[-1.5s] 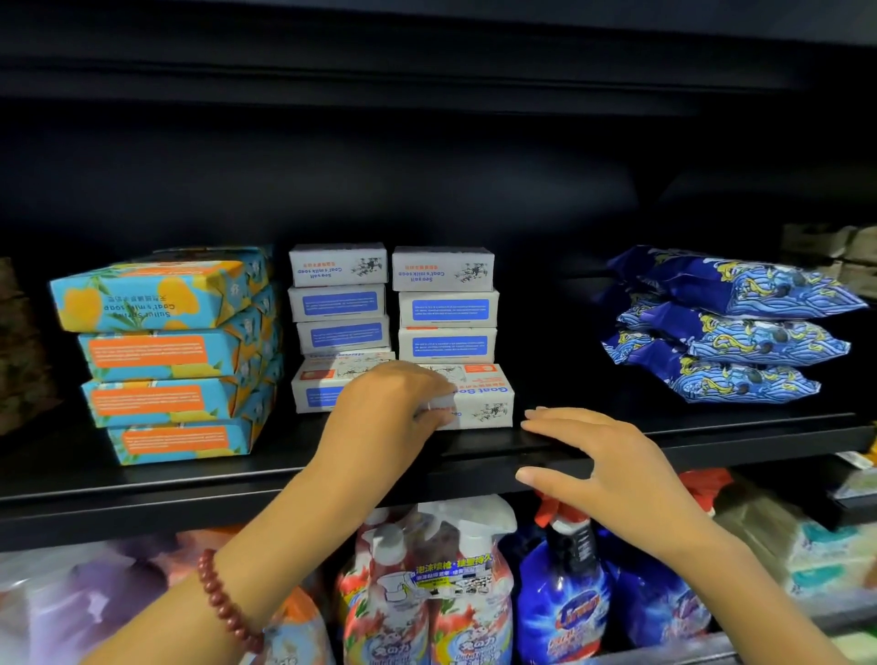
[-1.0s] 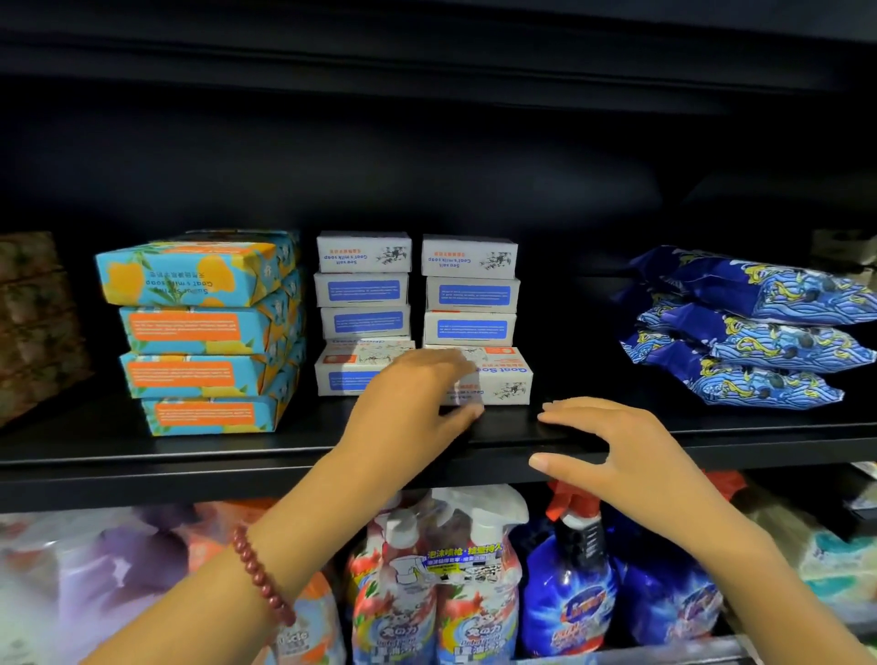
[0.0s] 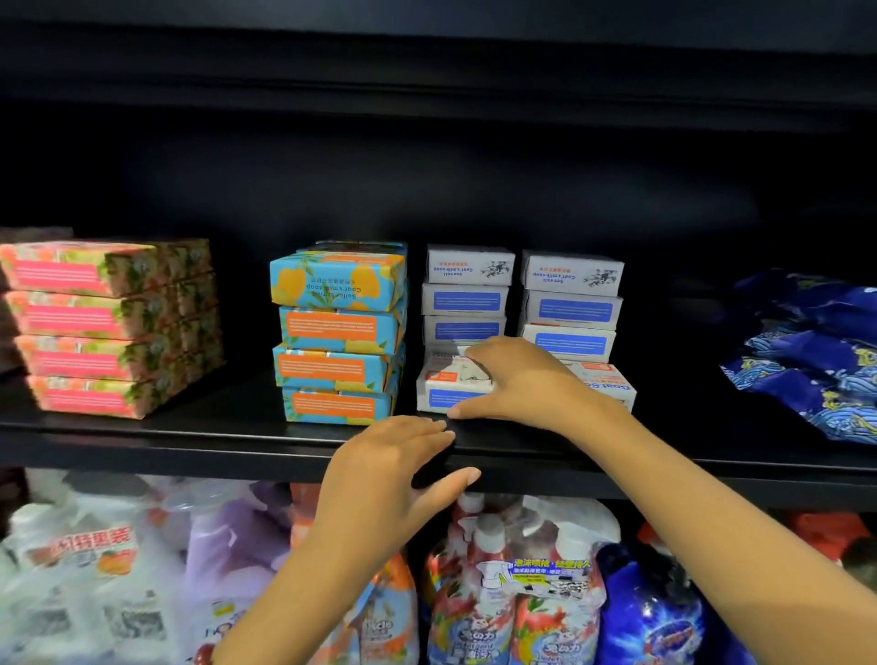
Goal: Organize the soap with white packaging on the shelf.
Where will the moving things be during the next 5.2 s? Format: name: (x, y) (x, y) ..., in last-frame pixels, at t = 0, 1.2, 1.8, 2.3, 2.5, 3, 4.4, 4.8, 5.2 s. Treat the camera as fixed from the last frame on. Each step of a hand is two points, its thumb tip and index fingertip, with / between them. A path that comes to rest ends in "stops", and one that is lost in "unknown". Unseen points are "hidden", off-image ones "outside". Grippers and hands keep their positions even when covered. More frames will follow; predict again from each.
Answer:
white soap box: (456, 384) (668, 368) (593, 353) (579, 357) (591, 366) stops
white soap box: (470, 266) (483, 270) (506, 312) (500, 342) (556, 321) (602, 331) (595, 328) stops
white soap box: (465, 300) (465, 300) (465, 300) (465, 300) (465, 300) (465, 300) (446, 296) (448, 300) (468, 262)
left hand: (478, 472)/(452, 450) (469, 318)/(461, 264) (498, 332)/(474, 292) (490, 370)/(469, 320) (555, 342)/(521, 297) (594, 365)/(587, 312) (486, 468)/(458, 422) (485, 474)/(460, 446) (489, 466)/(459, 438)
right hand: (444, 404)/(460, 355) (641, 403)/(642, 337) (570, 380)/(572, 327) (562, 377)/(570, 324) (614, 385)/(636, 322) (633, 479)/(619, 425) (446, 311)/(451, 288) (448, 320)/(462, 314) (455, 269)/(483, 255)

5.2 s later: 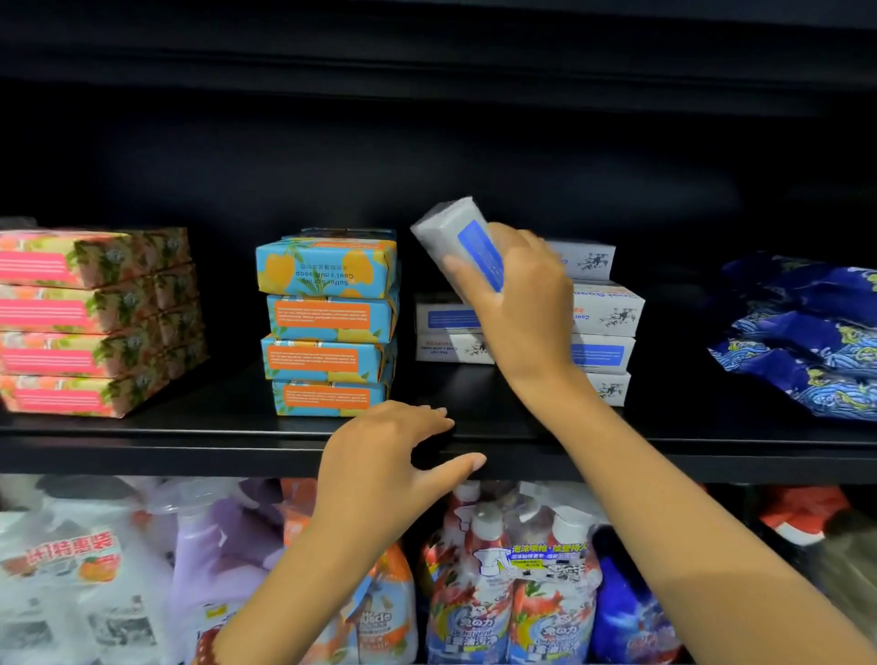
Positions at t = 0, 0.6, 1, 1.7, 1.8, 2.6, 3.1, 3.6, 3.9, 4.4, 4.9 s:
white soap box: (463, 247) (768, 314) (780, 332) (582, 277) (581, 276) (586, 267) stops
white soap box: (448, 317) (470, 315) (481, 324) (502, 401) (506, 403) (613, 415) (615, 410) (602, 404) stops
white soap box: (452, 347) (452, 347) (452, 347) (452, 347) (452, 347) (452, 347) (452, 347) (452, 347) (471, 342) (491, 397) (556, 355)
left hand: (489, 454)/(456, 427) (457, 333)/(458, 303) (452, 337)/(464, 303) (491, 418)/(474, 382) (495, 418)/(480, 382) (598, 434)/(589, 395) (595, 431)/(595, 401) (564, 363)/(542, 334) (493, 360)/(482, 332) (515, 421)/(485, 352) (594, 384)/(538, 316)
right hand: (449, 254)/(478, 240) (770, 303)/(772, 271) (784, 327)/(774, 293) (572, 303)/(592, 256) (571, 296)/(590, 254) (654, 491)/(641, 426) (655, 481)/(645, 431) (648, 473)/(643, 422) (652, 476)/(641, 411) (653, 476)/(641, 416) (644, 474)/(643, 417)

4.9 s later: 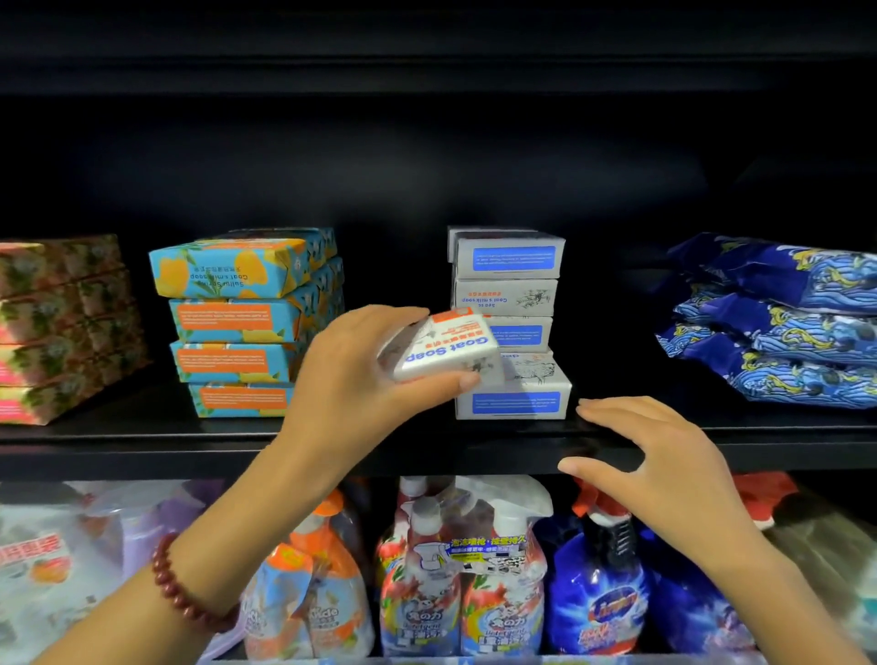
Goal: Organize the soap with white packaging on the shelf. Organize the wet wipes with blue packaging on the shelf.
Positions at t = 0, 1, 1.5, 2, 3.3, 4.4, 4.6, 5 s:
white soap box: (447, 348) (524, 351) (508, 350) stops
blue panda wet wipes pack: (798, 276) (798, 276) (798, 276) outside (863, 332) (787, 353) (808, 343) (802, 389)
left hand: (478, 376)/(440, 309) (523, 379)/(503, 336) (695, 439)/(660, 408) (734, 434)/(667, 421) (785, 385)/(730, 318) (701, 401)/(709, 312) (753, 386)/(702, 288) (801, 434)/(756, 325)
right hand: (556, 465)/(567, 407) (550, 464)/(566, 403) (848, 306)/(871, 255) (807, 338)/(839, 255) (804, 369)/(831, 298) (769, 378)/(791, 292) (764, 380)/(839, 309) (765, 464)/(745, 384)

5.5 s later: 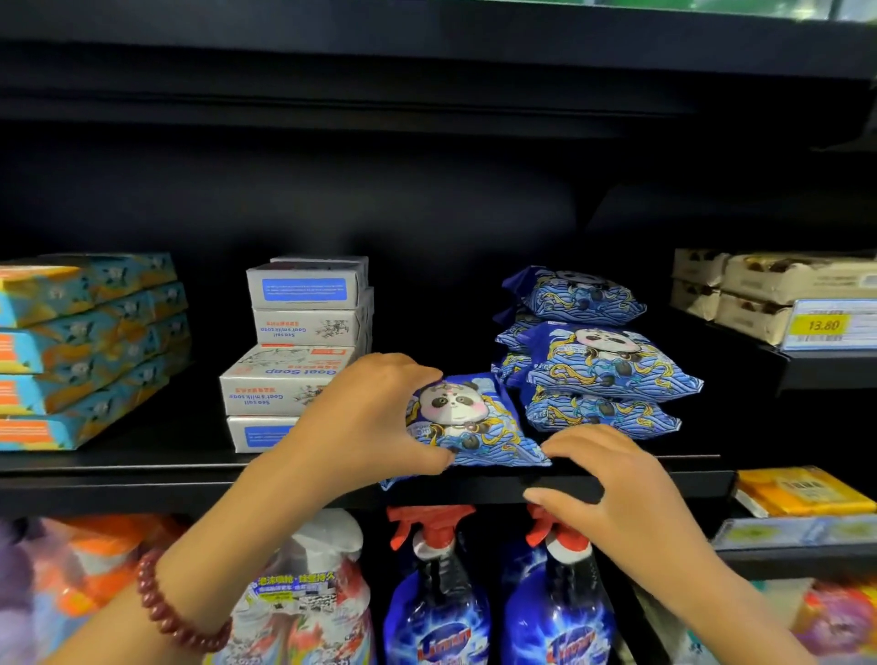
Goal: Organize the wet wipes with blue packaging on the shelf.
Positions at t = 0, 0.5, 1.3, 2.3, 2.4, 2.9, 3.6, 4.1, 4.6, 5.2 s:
blue panda wet wipes pack: (463, 425) (468, 405) (440, 385) stops
blue panda wet wipes pack: (610, 362) (610, 362) (598, 360) (475, 384) (473, 389) (479, 403) (463, 390) (463, 396) (460, 332) (461, 343)
left hand: (470, 457)/(442, 386) (447, 403)/(470, 355) (477, 456)/(464, 455) (470, 393)/(466, 377) (462, 402)/(463, 372) (455, 417)/(472, 375) (465, 425)/(455, 335) (463, 461)/(457, 347) (458, 368)/(432, 279) (443, 350)/(449, 307)
right hand: (520, 497)/(528, 454) (524, 498)/(526, 461) (582, 383)/(608, 324) (522, 416)/(546, 313) (527, 392)/(568, 276) (499, 418)/(504, 367) (480, 417)/(514, 331) (512, 413)/(519, 390) (482, 482)/(491, 453) (494, 494)/(491, 457)

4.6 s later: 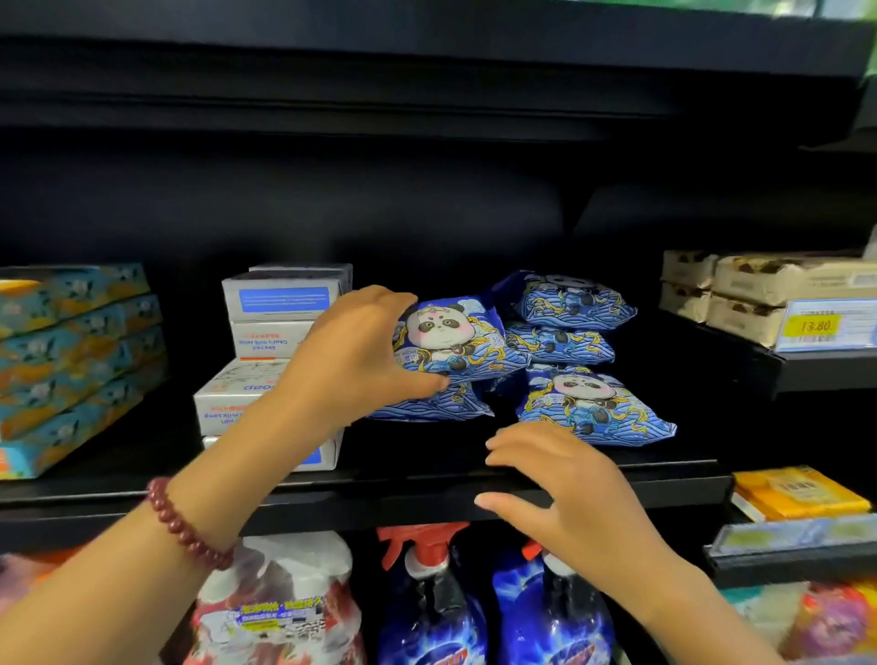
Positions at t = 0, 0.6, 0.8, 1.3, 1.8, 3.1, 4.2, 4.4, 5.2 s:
blue panda wet wipes pack: (449, 341) (450, 353) (443, 351) (422, 348) stops
blue panda wet wipes pack: (593, 406) (593, 406) (593, 406) (577, 405) (571, 418) (466, 446) (488, 412) (485, 402) (446, 312)
left hand: (448, 378)/(419, 285) (432, 359)/(437, 314) (414, 351)/(419, 313) (459, 453)/(444, 451) (453, 456)/(442, 468) (453, 478)/(481, 404) (463, 472)/(477, 348) (457, 465)/(461, 342) (439, 332)/(427, 283)
right hand: (476, 498)/(485, 465) (489, 510)/(484, 469) (489, 511)/(482, 472) (563, 425)/(572, 364) (560, 460)/(561, 367) (509, 434)/(489, 390) (526, 398)/(506, 340) (515, 418)/(487, 359) (494, 504)/(486, 456)

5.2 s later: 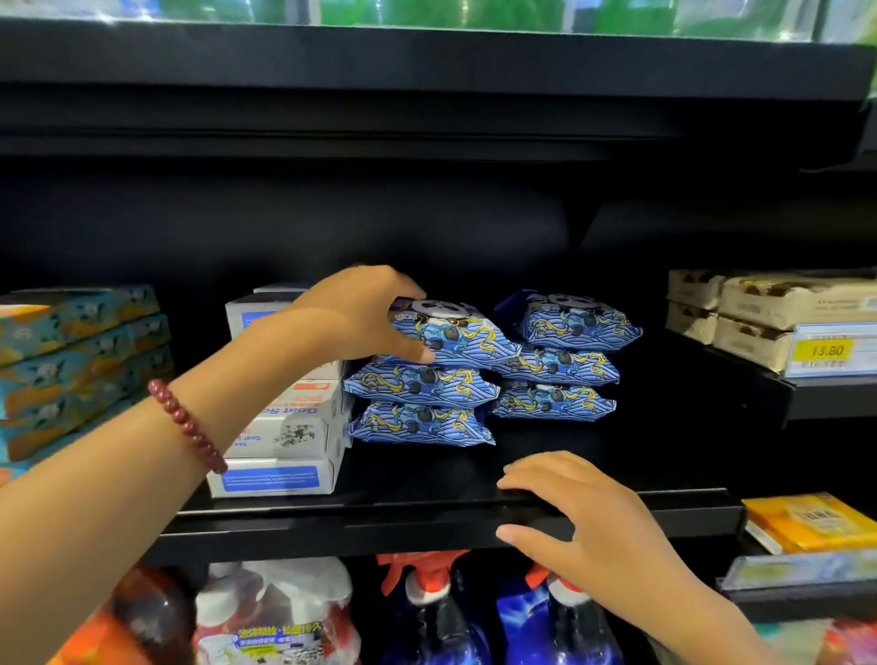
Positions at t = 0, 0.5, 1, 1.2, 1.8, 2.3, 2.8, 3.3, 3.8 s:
blue panda wet wipes pack: (445, 333) (442, 329) (427, 330) stops
blue panda wet wipes pack: (573, 321) (573, 321) (573, 321) (556, 319) (565, 330) (525, 397) (479, 432) (464, 487) (458, 449)
left hand: (438, 354)/(427, 304) (424, 332)/(424, 281) (452, 374)/(432, 341) (493, 483)/(473, 460) (508, 514)/(488, 483) (507, 404)/(506, 414) (454, 466)/(446, 417) (450, 550)/(465, 437) (474, 499)/(440, 387)
right hand: (492, 533)/(486, 481) (498, 530)/(491, 483) (543, 414)/(551, 377) (553, 357)/(581, 305) (586, 364)/(590, 322) (543, 414)/(526, 391) (488, 462)/(504, 396) (468, 450)/(460, 426) (468, 478)/(485, 396)

